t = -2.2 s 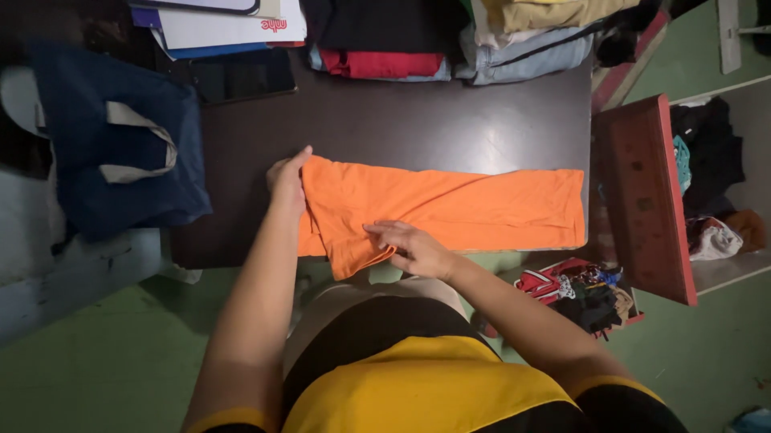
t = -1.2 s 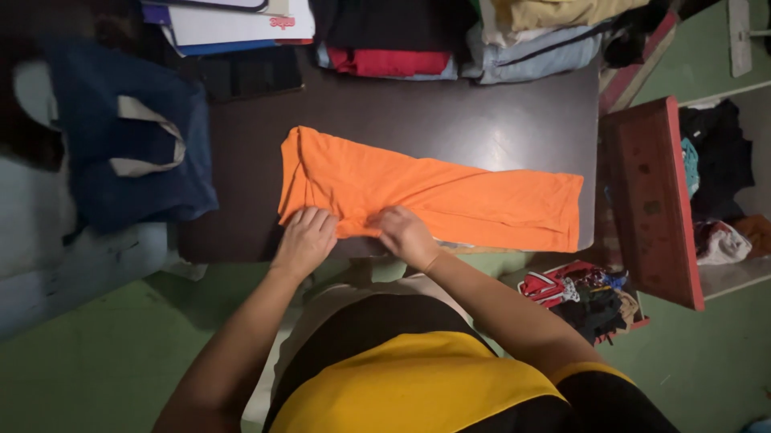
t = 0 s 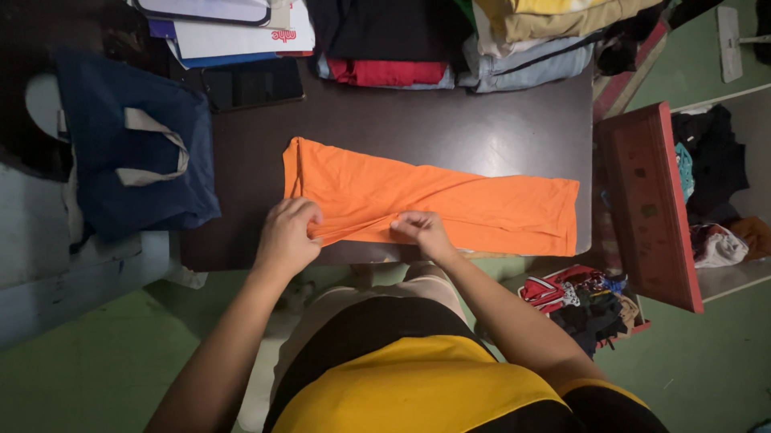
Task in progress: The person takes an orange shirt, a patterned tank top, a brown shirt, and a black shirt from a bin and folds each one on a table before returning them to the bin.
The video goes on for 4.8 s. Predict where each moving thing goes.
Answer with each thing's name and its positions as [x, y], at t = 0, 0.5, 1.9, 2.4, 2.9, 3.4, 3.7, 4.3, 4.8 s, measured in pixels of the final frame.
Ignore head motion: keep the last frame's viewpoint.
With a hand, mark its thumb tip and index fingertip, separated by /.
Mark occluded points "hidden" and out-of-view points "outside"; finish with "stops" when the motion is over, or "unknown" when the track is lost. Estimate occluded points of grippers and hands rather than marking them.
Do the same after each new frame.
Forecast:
orange shirt: [428, 204] [433, 200] [437, 205] [437, 209] [408, 195] [403, 195] [396, 192] [459, 209] [461, 208]
left hand: [311, 233]/[310, 220] [342, 182]/[327, 170] [425, 218]/[431, 184] [422, 224]/[441, 199] [437, 179]/[436, 173] [388, 193]/[383, 174] [337, 202]/[293, 185] [464, 232]/[473, 209] [451, 224]/[449, 187]
right hand: [395, 224]/[395, 229] [389, 187]/[393, 196] [558, 230]/[575, 238] [554, 229]/[587, 235] [469, 216]/[474, 194] [418, 224]/[422, 183] [414, 225]/[418, 184] [466, 220]/[470, 198] [481, 229]/[491, 211]

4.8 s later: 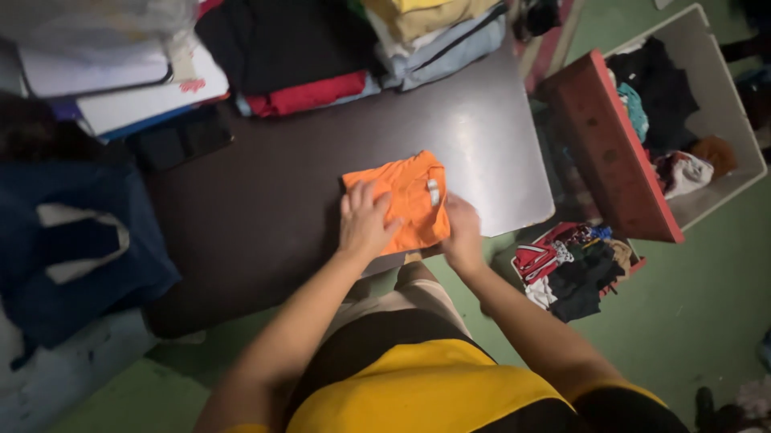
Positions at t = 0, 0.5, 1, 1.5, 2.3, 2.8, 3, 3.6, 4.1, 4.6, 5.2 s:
orange shirt: [404, 202] [430, 225] [624, 160] [686, 113] outside outside outside outside outside hidden hidden
left hand: [399, 219]/[386, 185] [416, 209]/[406, 198] [582, 153]/[581, 146] [640, 109]/[623, 89] outside outside outside outside outside [600, 99]/[592, 83] [708, 172]/[700, 156]
right hand: [426, 217]/[432, 197] [458, 220]/[463, 218] [670, 149]/[635, 147] [671, 97]/[627, 109] outside outside outside outside outside [596, 70]/[601, 47] [694, 178]/[702, 169]

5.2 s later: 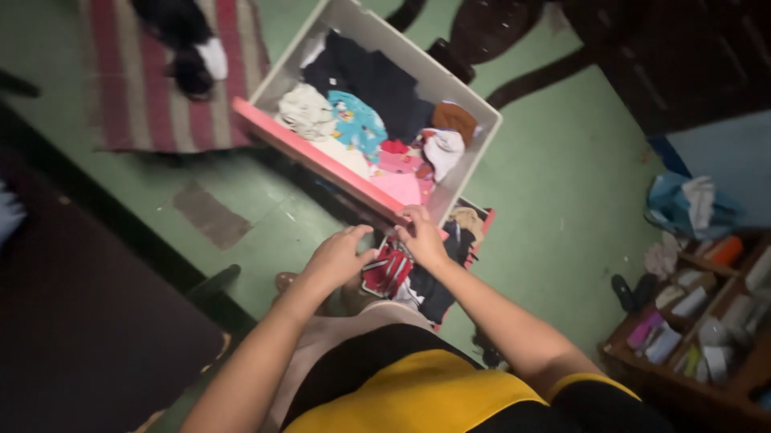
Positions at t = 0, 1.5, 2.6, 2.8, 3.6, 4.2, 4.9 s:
patterned tank top with rust-red back: [442, 150] [423, 188] outside outside outside outside outside
left hand: [376, 253]/[370, 228] [375, 165]/[386, 154] outside outside outside outside outside
right hand: [397, 226]/[400, 212] [492, 151]/[472, 159] outside outside outside [135, 350]/[126, 357] outside

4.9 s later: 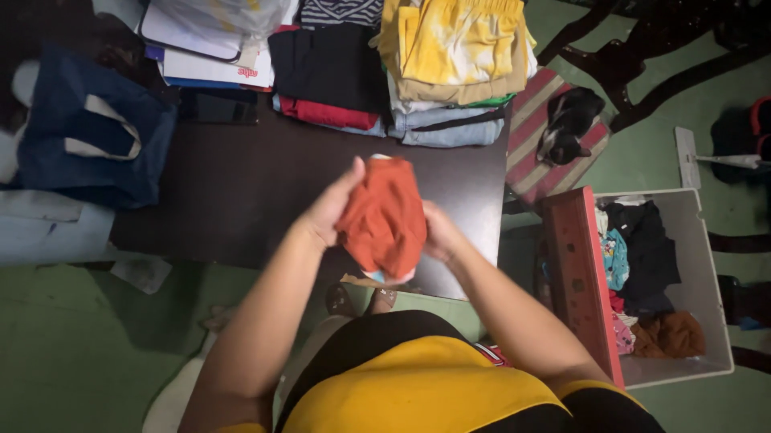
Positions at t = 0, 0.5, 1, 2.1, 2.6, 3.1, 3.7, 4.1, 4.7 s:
patterned tank top with rust-red back: [383, 219] [375, 180] [373, 184] [371, 192] [370, 189] [388, 177] [422, 185] [432, 190] [439, 180]
left hand: [357, 163]/[395, 175] [298, 162]/[340, 166] [276, 165]/[285, 164] [287, 202]/[280, 196] [267, 219]/[264, 213] [253, 169]/[253, 160] [272, 175]/[290, 176] [297, 197]/[285, 196] [285, 191]/[271, 183]
right hand: [417, 189]/[388, 192] [451, 185]/[441, 178] [491, 140]/[481, 134] [476, 241]/[476, 229] [469, 245]/[468, 235] [535, 172]/[533, 170] [560, 153]/[551, 154] [570, 158]/[562, 156] [584, 150]/[572, 149]

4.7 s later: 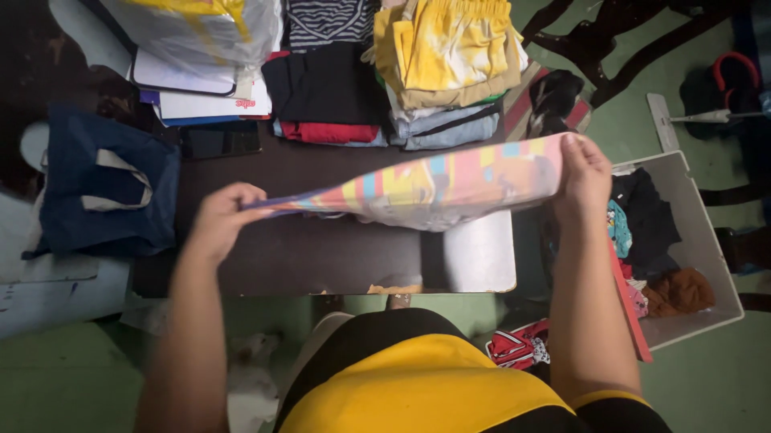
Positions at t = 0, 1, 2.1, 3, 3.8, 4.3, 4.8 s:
patterned tank top with rust-red back: [422, 186] [403, 128] [376, 205] [372, 217] [370, 215] [379, 222] [375, 238]
left hand: [269, 217]/[253, 212] [230, 144]/[231, 139] [268, 248]/[265, 240] [348, 232]/[344, 222] [284, 218]/[274, 205] [282, 183]/[278, 173] [275, 229]/[275, 225]
right hand: [565, 136]/[553, 136] [573, 116]/[556, 108] [467, 235]/[469, 237] [458, 244]/[469, 243] [457, 213]/[469, 197] [470, 175]/[476, 182] [474, 246]/[474, 250]

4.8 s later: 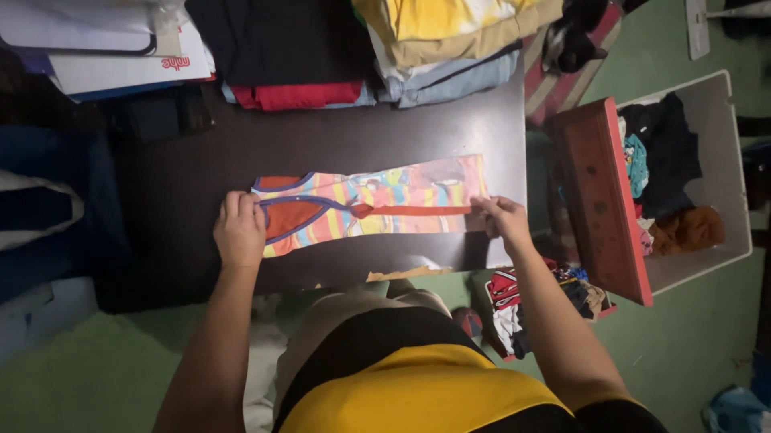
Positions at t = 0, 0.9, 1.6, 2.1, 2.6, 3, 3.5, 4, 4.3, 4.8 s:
patterned tank top with rust-red back: [371, 204] [382, 197] [369, 199] [372, 198] [335, 206] [324, 200] [318, 201] [308, 198] [301, 198] [299, 195]
left hand: [256, 203]/[255, 199] [369, 215]/[372, 208] [341, 204]/[324, 163] [390, 226]/[387, 206] [362, 198]/[357, 184] [274, 214]/[229, 211] [255, 187]/[247, 190] [240, 185]/[235, 183] [241, 182]/[239, 183] [238, 177]/[237, 176]
right hand: [480, 205]/[479, 209] [491, 199]/[493, 204] [453, 197]/[476, 168] [469, 191]/[477, 184] [382, 222]/[379, 207] [348, 226]/[352, 204] [316, 227]/[336, 203] [322, 211]/[335, 199] [300, 222]/[321, 202] [324, 209]/[332, 203]

